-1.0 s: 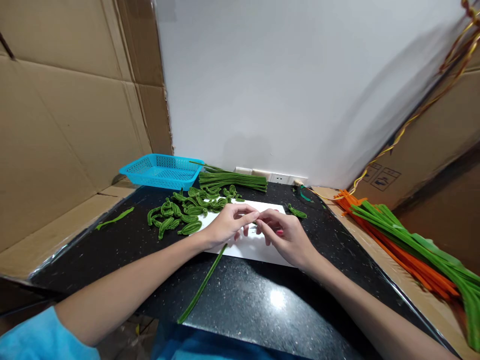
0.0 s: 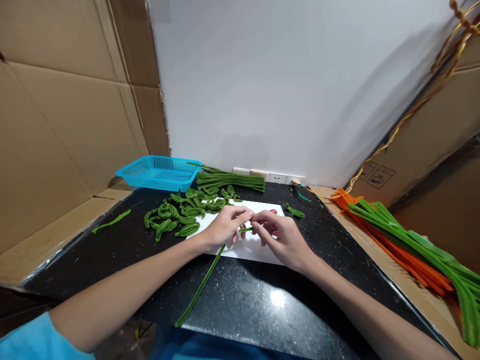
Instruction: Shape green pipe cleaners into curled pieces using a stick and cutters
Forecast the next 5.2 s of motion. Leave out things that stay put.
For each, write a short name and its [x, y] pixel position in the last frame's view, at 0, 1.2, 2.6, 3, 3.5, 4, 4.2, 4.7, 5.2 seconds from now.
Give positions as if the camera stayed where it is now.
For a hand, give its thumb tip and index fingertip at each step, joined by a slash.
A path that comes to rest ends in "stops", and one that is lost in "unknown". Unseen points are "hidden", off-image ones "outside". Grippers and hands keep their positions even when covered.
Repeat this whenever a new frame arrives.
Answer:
short green pipe cleaner piece: [247, 229] [242, 234] [242, 236] [241, 239] stops
left hand: [255, 214]/[254, 226] [257, 217]/[253, 231] [257, 218]/[250, 233] [254, 221]/[246, 235] [253, 224]/[246, 236] stops
right hand: [254, 225]/[249, 227] [249, 231]/[246, 233] [251, 233]/[247, 237] [250, 235]/[249, 239] stops

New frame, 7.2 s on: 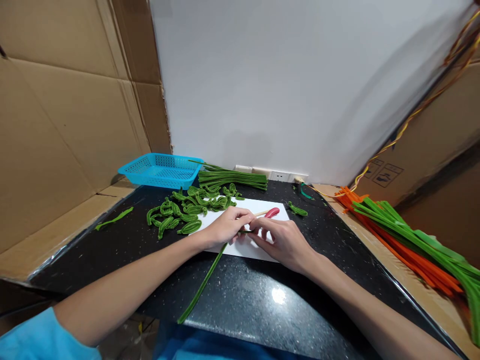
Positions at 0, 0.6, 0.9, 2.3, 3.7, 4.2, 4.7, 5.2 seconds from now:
short green pipe cleaner piece: [245, 232] [253, 225] [254, 221] [249, 222] [246, 227] [246, 228] [245, 229] [244, 232]
left hand: [259, 217]/[255, 230] [259, 217]/[261, 223] [257, 214]/[264, 216] [255, 207]/[260, 222] [257, 213]/[252, 229] [257, 215]/[250, 230] [259, 216]/[250, 231] [258, 216]/[252, 233]
right hand: [251, 235]/[249, 232] [256, 228]/[254, 228] [258, 227]/[258, 229] [255, 229]/[253, 230] [252, 236]/[250, 238] [252, 237]/[250, 240] stops

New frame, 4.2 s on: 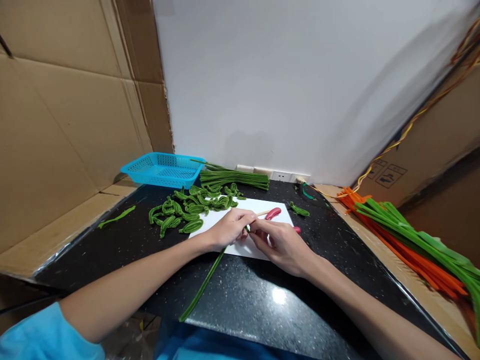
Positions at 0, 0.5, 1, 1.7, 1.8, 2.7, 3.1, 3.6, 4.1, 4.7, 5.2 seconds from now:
short green pipe cleaner piece: [247, 228] [247, 229] [246, 232] [247, 250] [247, 250] [247, 250] [247, 246] [255, 221] [255, 216] [260, 213] [260, 215]
left hand: [259, 215]/[252, 229] [261, 216]/[252, 230] [260, 216]/[254, 233] [259, 217]/[252, 233] [260, 218]/[252, 234] [249, 214]/[254, 218] [243, 209]/[249, 211] [254, 211]/[257, 220] [262, 214]/[257, 214] [262, 214]/[262, 213] [262, 211]/[263, 221]
right hand: [254, 237]/[252, 239] [253, 236]/[253, 241] [250, 238]/[254, 241] [250, 239]/[252, 244] [250, 239]/[252, 244] [256, 232]/[256, 236] [246, 256]/[255, 257] [255, 228]/[261, 232] [256, 225]/[259, 228] [259, 218]/[262, 223] [263, 214]/[267, 222]

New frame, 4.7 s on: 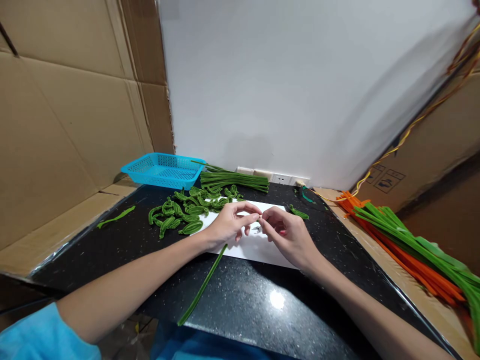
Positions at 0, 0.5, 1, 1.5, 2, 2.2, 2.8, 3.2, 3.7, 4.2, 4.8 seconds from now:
right hand: [260, 220]/[262, 226] [263, 216]/[267, 225] [264, 216]/[264, 221] [265, 215]/[264, 220] [260, 217]/[263, 224] [259, 218]/[263, 223] [263, 219]/[264, 222] [263, 217]/[264, 220] [262, 219]/[264, 230] [263, 221]/[264, 231] [264, 218]/[270, 236]

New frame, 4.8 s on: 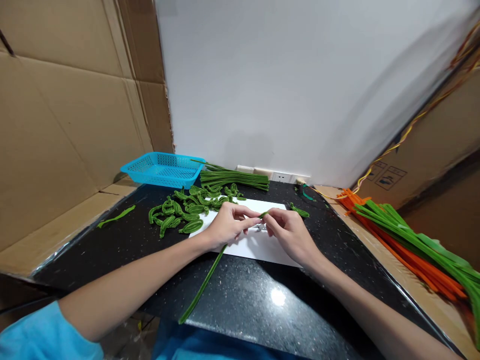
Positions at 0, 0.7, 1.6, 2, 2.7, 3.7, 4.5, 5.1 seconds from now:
left hand: [264, 221]/[263, 219] [264, 222]/[260, 223] [264, 218]/[262, 218] [258, 220]/[261, 220] [256, 222]/[258, 223] [254, 221]/[257, 221] stops
right hand: [264, 216]/[270, 234] [262, 213]/[260, 231] [268, 209]/[262, 212] [262, 214]/[263, 219] [260, 217]/[262, 222] [259, 212]/[271, 233] stops

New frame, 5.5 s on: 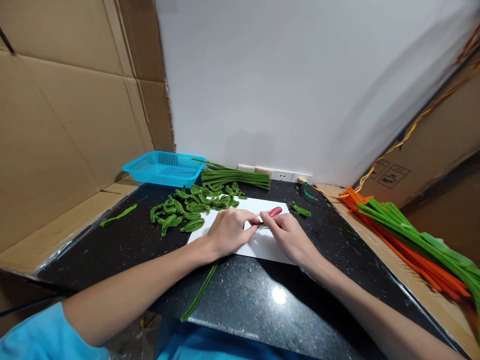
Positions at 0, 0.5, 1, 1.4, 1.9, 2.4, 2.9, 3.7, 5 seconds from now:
left hand: [255, 226]/[260, 227] [255, 226]/[261, 227] [255, 227]/[259, 229] [256, 228]/[261, 229] [257, 229]/[263, 230] [257, 231]/[262, 232] [256, 227]/[260, 230] [255, 231]/[260, 232] [253, 234]/[254, 238]
right hand: [260, 213]/[280, 232] [259, 213]/[277, 233] [257, 216]/[276, 234] [259, 217]/[275, 234] [259, 218]/[274, 235] [261, 223]/[276, 236] [258, 216]/[274, 235] [258, 218]/[271, 237] [257, 223]/[260, 243]

